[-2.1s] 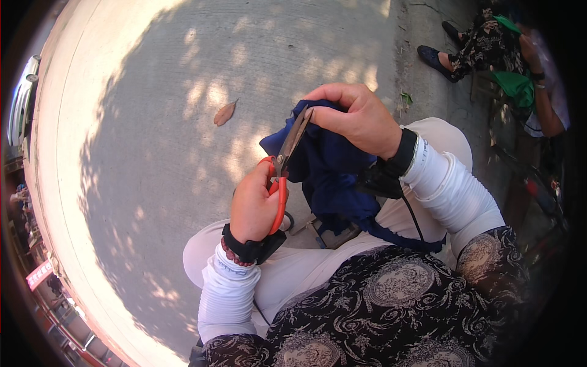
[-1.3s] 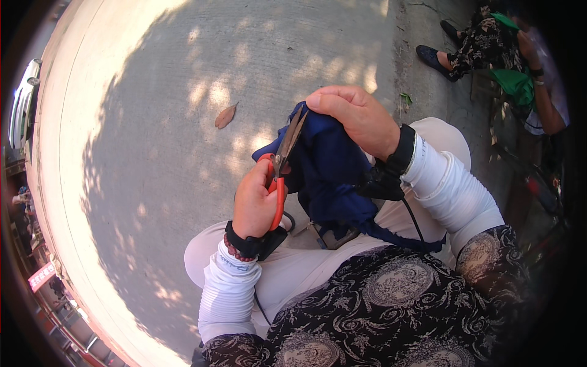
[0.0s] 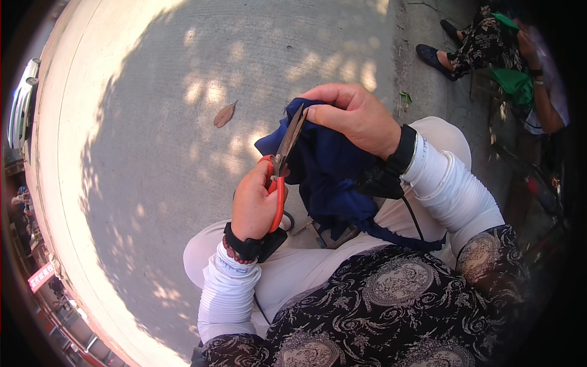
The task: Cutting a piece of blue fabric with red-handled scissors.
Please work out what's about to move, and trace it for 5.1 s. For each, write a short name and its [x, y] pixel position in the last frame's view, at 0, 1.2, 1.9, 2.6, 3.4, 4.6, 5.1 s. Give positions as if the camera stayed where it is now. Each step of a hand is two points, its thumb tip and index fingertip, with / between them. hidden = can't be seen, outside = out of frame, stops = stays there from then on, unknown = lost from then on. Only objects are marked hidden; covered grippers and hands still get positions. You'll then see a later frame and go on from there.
red-handled scissors: [279, 162] [240, 153] [258, 165] [278, 166] [281, 163] [219, 152] [267, 166]
dark blue fabric: [331, 175] [330, 186] [324, 179] [327, 163] [324, 165] [316, 179] [321, 172]
left hand: [283, 183]/[284, 171] [264, 165]/[274, 152] [265, 185]/[269, 165] [274, 193]/[278, 173] [287, 186]/[287, 172] [244, 169]/[252, 148] [267, 197]/[275, 174]

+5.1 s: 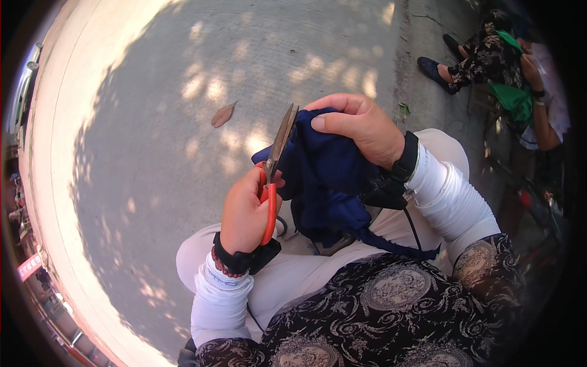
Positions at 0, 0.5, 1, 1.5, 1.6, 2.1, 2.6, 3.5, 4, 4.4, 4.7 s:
red-handled scissors: [271, 168] [278, 170] [278, 170] [283, 169] [284, 169] [285, 168] [226, 157] [252, 152] [256, 153] [261, 155] [271, 158]
dark blue fabric: [328, 176] [331, 171] [329, 170] [329, 171] [330, 171] [333, 174] [329, 185] [318, 197] [321, 197] [322, 197] [324, 202]
left hand: [269, 200]/[278, 177] [281, 193]/[278, 182] [270, 199]/[276, 180] [281, 199]/[289, 177] [282, 199]/[292, 176] [288, 192]/[287, 175] [254, 177]/[269, 163] [279, 167]/[281, 165] [281, 172]/[281, 170] [285, 175]/[286, 172] [291, 173]/[289, 169]
right hand: [318, 123]/[303, 115] [326, 116]/[312, 106] [324, 118]/[310, 108] [323, 118]/[308, 108] [323, 118]/[309, 109] [322, 122]/[308, 113] [316, 141]/[301, 133] [305, 155]/[295, 157] [303, 156]/[297, 160] [306, 163]/[300, 165] [305, 170]/[298, 168]

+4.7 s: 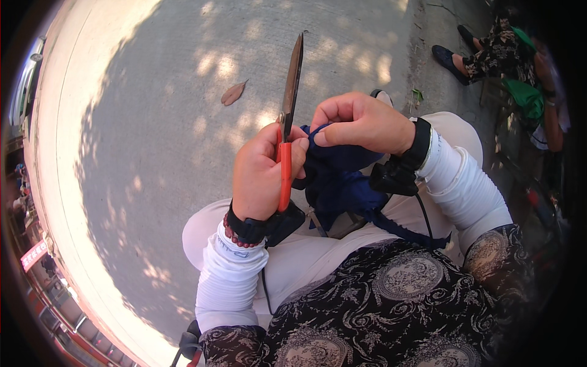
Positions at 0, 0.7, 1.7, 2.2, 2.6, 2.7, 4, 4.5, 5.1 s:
red-handled scissors: [285, 127] [256, 129] [296, 146] [284, 141] [293, 143] [295, 143] [294, 142] [297, 141] [292, 134]
dark blue fabric: [339, 174] [335, 164] [344, 139] [344, 141] [346, 135] [346, 134] [344, 139] stops
left hand: [306, 142]/[304, 139] [273, 145]/[281, 131] [290, 168]/[287, 155] [282, 169]/[290, 146] [285, 166]/[290, 147] [286, 166]/[290, 148] [288, 168]/[294, 147] [302, 169]/[310, 149] [300, 163]/[315, 145]
right hand: [322, 140]/[313, 138] [326, 119]/[315, 118] [344, 90]/[335, 84] [339, 94]/[327, 89] [342, 83]/[328, 78] [341, 83]/[325, 77] [339, 92]/[321, 83] [334, 89]/[321, 87] [328, 91]/[315, 90]

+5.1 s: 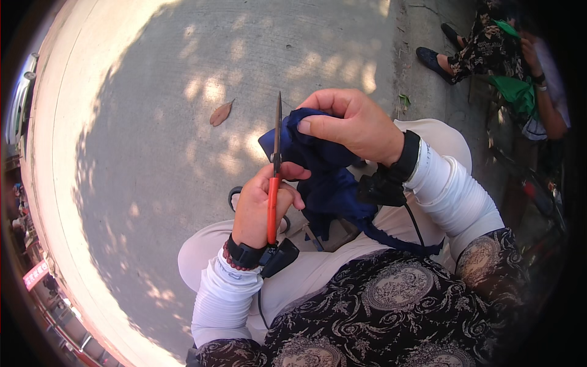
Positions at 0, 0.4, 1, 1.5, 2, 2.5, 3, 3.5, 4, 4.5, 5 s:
red-handled scissors: [276, 163] [190, 153] [272, 166] [275, 167] [277, 165] [280, 167] [282, 169] [239, 147] [271, 136] [283, 137] [283, 133]
dark blue fabric: [323, 171] [326, 176] [321, 163] [321, 166] [321, 164] [324, 168] [322, 175] [301, 193] [305, 210] [313, 211] [312, 208]
left hand: [286, 192]/[299, 173] [224, 177]/[233, 148] [268, 191]/[270, 171] [270, 192]/[271, 171] [272, 190]/[276, 169] [287, 192]/[289, 173] [286, 195]/[294, 178] [262, 154]/[267, 141] [287, 149]/[283, 152] [299, 154]/[295, 153] [297, 151]/[293, 149]
right hand: [305, 124]/[293, 122] [307, 133]/[296, 131] [305, 116]/[291, 107] [306, 119]/[292, 109] [304, 117]/[291, 109] [307, 123]/[292, 115] [306, 130]/[292, 123] [296, 158]/[283, 153] [304, 144]/[307, 147] [310, 150]/[312, 148] [309, 143]/[312, 140]

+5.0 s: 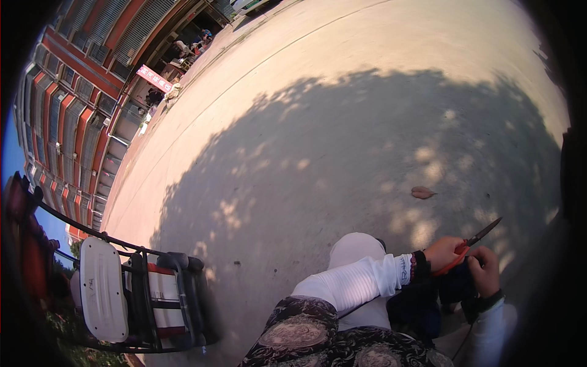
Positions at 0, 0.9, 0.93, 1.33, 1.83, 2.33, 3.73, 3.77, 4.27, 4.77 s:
red-handled scissors: [468, 243] [441, 219] [444, 220] [453, 227] [447, 253] [448, 255] stops
dark blue fabric: [435, 294] [447, 277] [450, 278] [461, 279] [473, 274] stops
left hand: [464, 258]/[461, 256] [452, 241]/[453, 243] [451, 239]/[451, 242] [456, 242]/[459, 241] [435, 263]/[445, 255] [435, 264]/[443, 256] [437, 274]/[447, 268] stops
right hand: [471, 260]/[472, 261] [468, 255]/[466, 256] [469, 254]/[466, 254] [475, 254]/[471, 250] [490, 243]/[487, 236] [492, 244]/[490, 237] [488, 248]/[484, 243] [488, 248]/[484, 243] [492, 244]/[489, 237] [486, 245]/[483, 239]

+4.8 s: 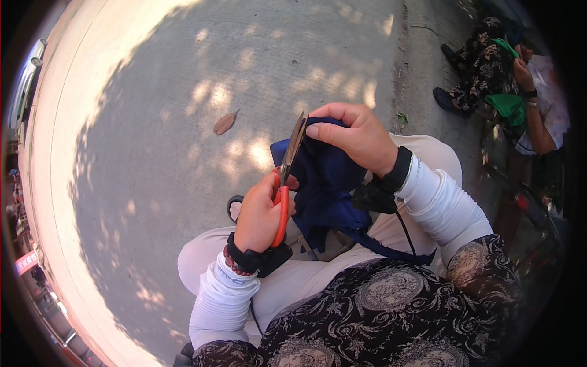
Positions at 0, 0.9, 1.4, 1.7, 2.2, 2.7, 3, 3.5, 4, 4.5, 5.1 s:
left hand: [287, 205]/[294, 184] [284, 201]/[293, 181] [285, 208]/[290, 188] [285, 203]/[293, 184] [275, 196]/[281, 174] [283, 200]/[283, 179] [283, 199]/[284, 180] [282, 198]/[286, 178] [294, 197]/[300, 182] [288, 196]/[300, 175] [277, 202]/[282, 181]
right hand: [313, 132]/[303, 127] [311, 140]/[303, 132] [316, 127]/[308, 120] [310, 143]/[302, 134] [316, 128]/[304, 123] [320, 125]/[307, 117] [318, 127]/[305, 120] [315, 128]/[303, 121] [314, 131]/[303, 129] [311, 149]/[302, 144] [315, 125]/[303, 121]

